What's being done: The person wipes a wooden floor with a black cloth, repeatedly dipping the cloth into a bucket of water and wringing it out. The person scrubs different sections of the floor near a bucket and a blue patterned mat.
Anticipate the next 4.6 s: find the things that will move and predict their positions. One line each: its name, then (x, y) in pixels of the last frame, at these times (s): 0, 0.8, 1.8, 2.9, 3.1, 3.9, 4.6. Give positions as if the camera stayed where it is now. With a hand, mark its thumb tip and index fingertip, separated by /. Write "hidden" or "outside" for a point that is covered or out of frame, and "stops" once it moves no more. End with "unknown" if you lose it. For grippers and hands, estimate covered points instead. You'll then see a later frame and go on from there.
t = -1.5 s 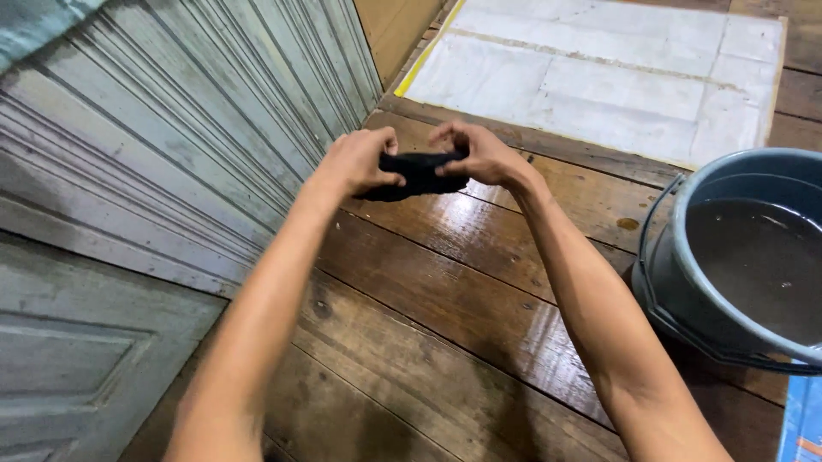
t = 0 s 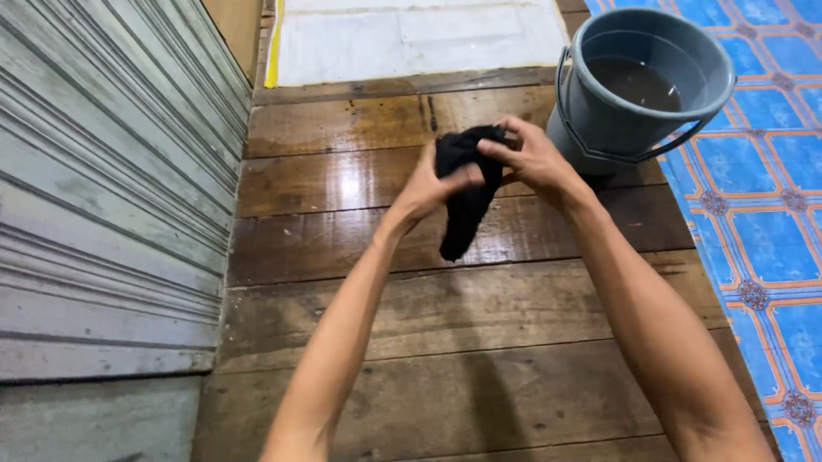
black cloth: (467, 184) (492, 281) (377, 304) (258, 301) (252, 308) (419, 318) (630, 273)
left hand: (484, 171)/(461, 141) (494, 284)/(475, 268) (343, 346)/(339, 329) (264, 310)/(235, 295) (257, 323)/(230, 306) (433, 354)/(408, 326) (633, 314)/(621, 277)
right hand: (474, 145)/(483, 135) (512, 256)/(516, 251) (408, 327)/(405, 300) (278, 320)/(269, 293) (277, 323)/(264, 300) (449, 325)/(435, 312) (659, 280)/(650, 271)

